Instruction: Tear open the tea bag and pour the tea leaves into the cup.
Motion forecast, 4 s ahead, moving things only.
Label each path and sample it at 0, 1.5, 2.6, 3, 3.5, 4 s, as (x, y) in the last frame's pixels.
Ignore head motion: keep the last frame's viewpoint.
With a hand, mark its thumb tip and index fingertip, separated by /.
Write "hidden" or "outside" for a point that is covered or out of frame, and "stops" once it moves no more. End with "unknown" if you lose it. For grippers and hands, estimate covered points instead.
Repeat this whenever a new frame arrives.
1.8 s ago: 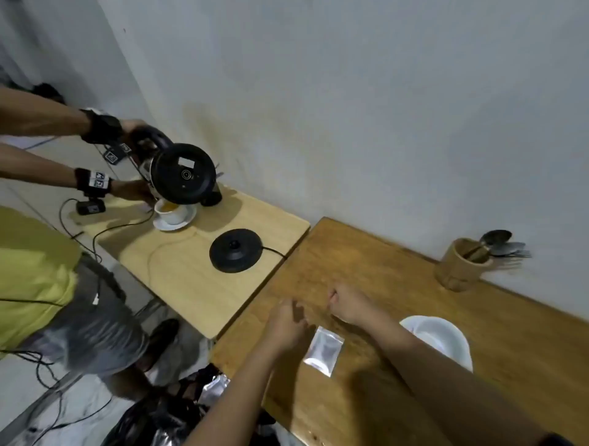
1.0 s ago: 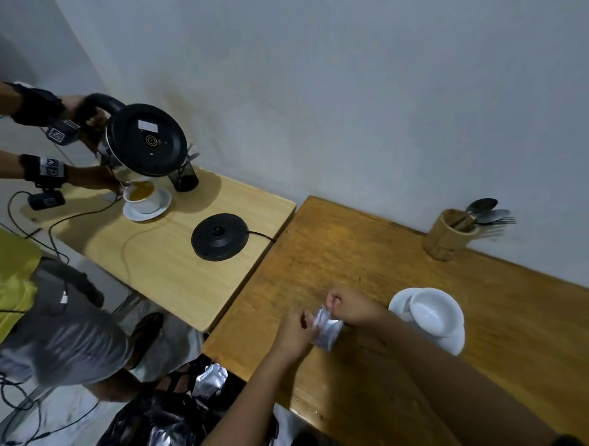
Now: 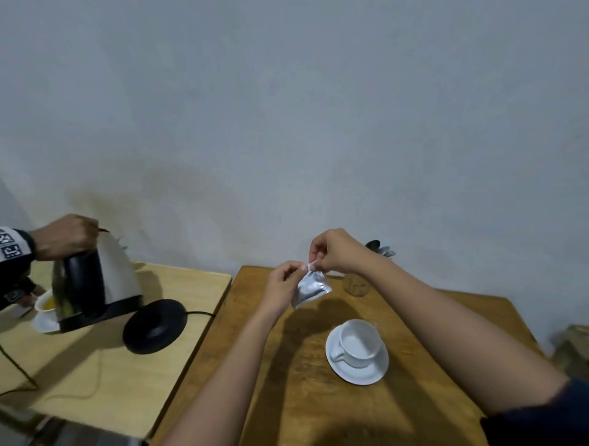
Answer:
silver foil tea sachet: (311, 288) (230, 315) (345, 295) (379, 314) (368, 326) (362, 325)
left hand: (305, 266)/(310, 269) (224, 300)/(228, 301) (336, 289)/(339, 289) (374, 320)/(372, 290) (357, 318)/(359, 323) (351, 327)/(347, 332)
right hand: (314, 265)/(311, 263) (292, 372)/(283, 373) (351, 309)/(351, 309) (389, 317)/(392, 313) (379, 315)/(373, 317) (365, 322)/(364, 319)

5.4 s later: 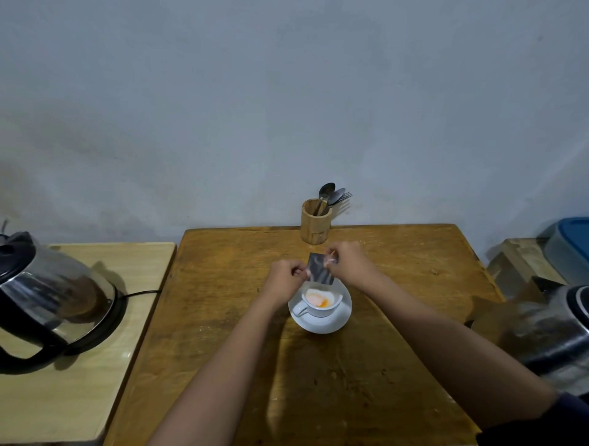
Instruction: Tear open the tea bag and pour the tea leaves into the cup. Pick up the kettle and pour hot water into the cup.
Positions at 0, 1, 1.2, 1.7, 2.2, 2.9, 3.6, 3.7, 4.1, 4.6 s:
silver foil tea sachet: (320, 269) (246, 349) (245, 353) stops
steel electric kettle with black handle: (543, 337) (543, 337) (543, 337) (543, 337) (543, 337) (578, 355) (560, 294) (529, 286) (428, 285) (414, 275)
left hand: (309, 271)/(312, 277) (227, 355)/(234, 349) (228, 360)/(233, 350) (234, 356)/(235, 346) (295, 297)/(298, 300) (302, 303)/(305, 301) stops
right hand: (328, 263)/(324, 261) (259, 347)/(254, 338) (259, 353)/(257, 340) (266, 339)/(258, 328) (547, 244)/(543, 229) outside outside outside (450, 220)/(457, 246) (396, 211)/(407, 237)

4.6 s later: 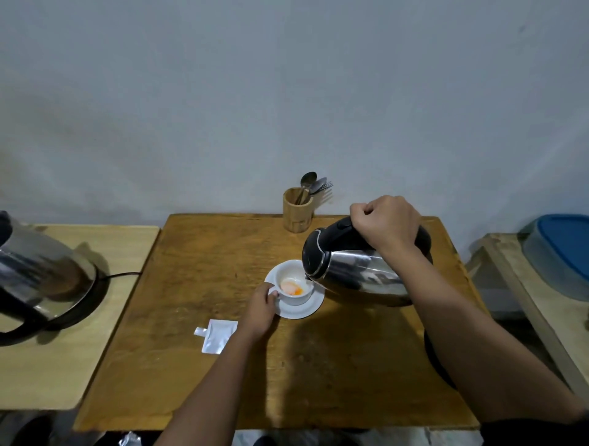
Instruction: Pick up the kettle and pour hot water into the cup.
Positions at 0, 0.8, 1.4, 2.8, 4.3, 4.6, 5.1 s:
steel electric kettle with black handle: (364, 264) (365, 258) (362, 256) (364, 249) stops
right hand: (361, 202)/(369, 228) (350, 202)/(362, 226) (342, 199)/(353, 223) (334, 196)/(349, 218) stops

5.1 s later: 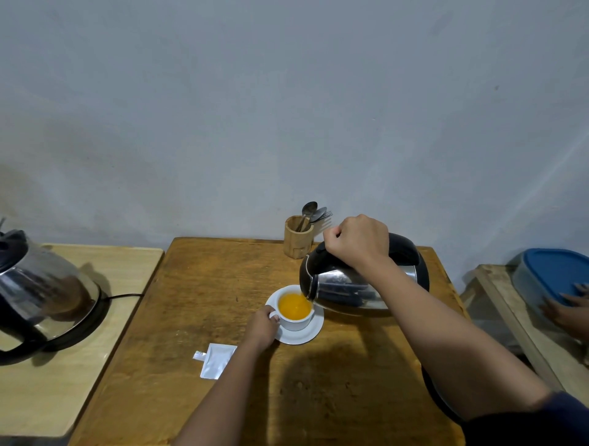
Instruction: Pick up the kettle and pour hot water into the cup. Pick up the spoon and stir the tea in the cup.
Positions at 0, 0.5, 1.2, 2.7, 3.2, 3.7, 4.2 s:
steel electric kettle with black handle: (363, 278) (362, 278) (361, 283) (506, 368) (510, 372) (511, 374) (506, 355)
right hand: (336, 226)/(348, 247) (335, 225)/(347, 246) (345, 225)/(356, 248) outside outside outside (575, 333)/(562, 333)

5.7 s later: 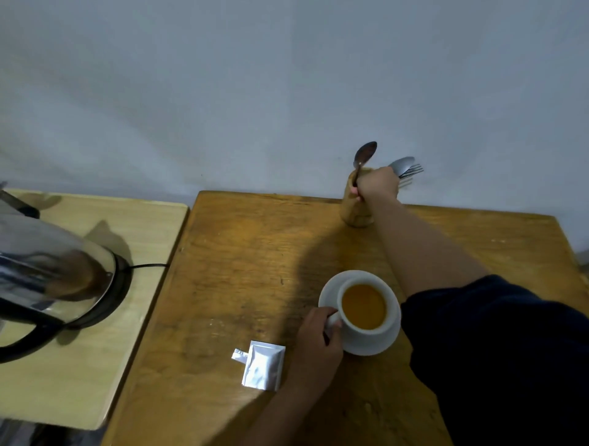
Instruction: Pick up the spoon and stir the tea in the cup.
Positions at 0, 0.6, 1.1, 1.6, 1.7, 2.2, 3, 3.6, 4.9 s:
metal spoon: (358, 170) (366, 163) (400, 143) (405, 289) (406, 296) (381, 308) (383, 306) (375, 311) (387, 310)
right hand: (371, 181)/(358, 187) (366, 172)/(358, 178) (406, 158)/(403, 169) (426, 275)/(417, 279) (426, 280)/(416, 282) (387, 297)/(374, 296) (387, 293)/(375, 287) (378, 292)/(373, 290) (383, 294)/(377, 291)

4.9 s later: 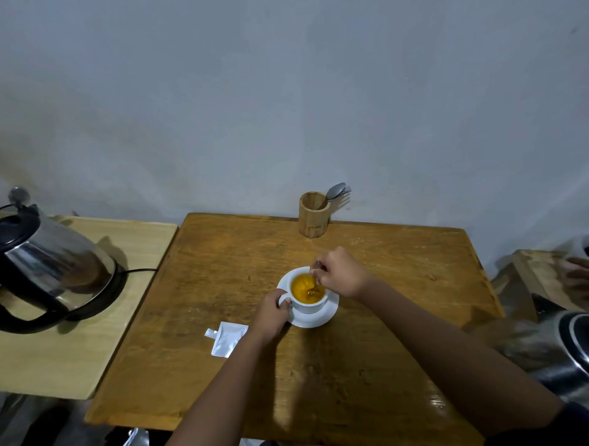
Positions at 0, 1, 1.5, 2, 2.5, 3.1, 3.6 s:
metal spoon: (316, 280) (311, 281) (318, 275) (320, 266) (329, 261) (378, 291) (368, 298)
right hand: (311, 268)/(309, 269) (311, 269)/(309, 271) (319, 264)/(316, 263) (321, 260)/(317, 258) (343, 247)/(338, 247) (395, 305)/(394, 299) (375, 330)/(374, 321)

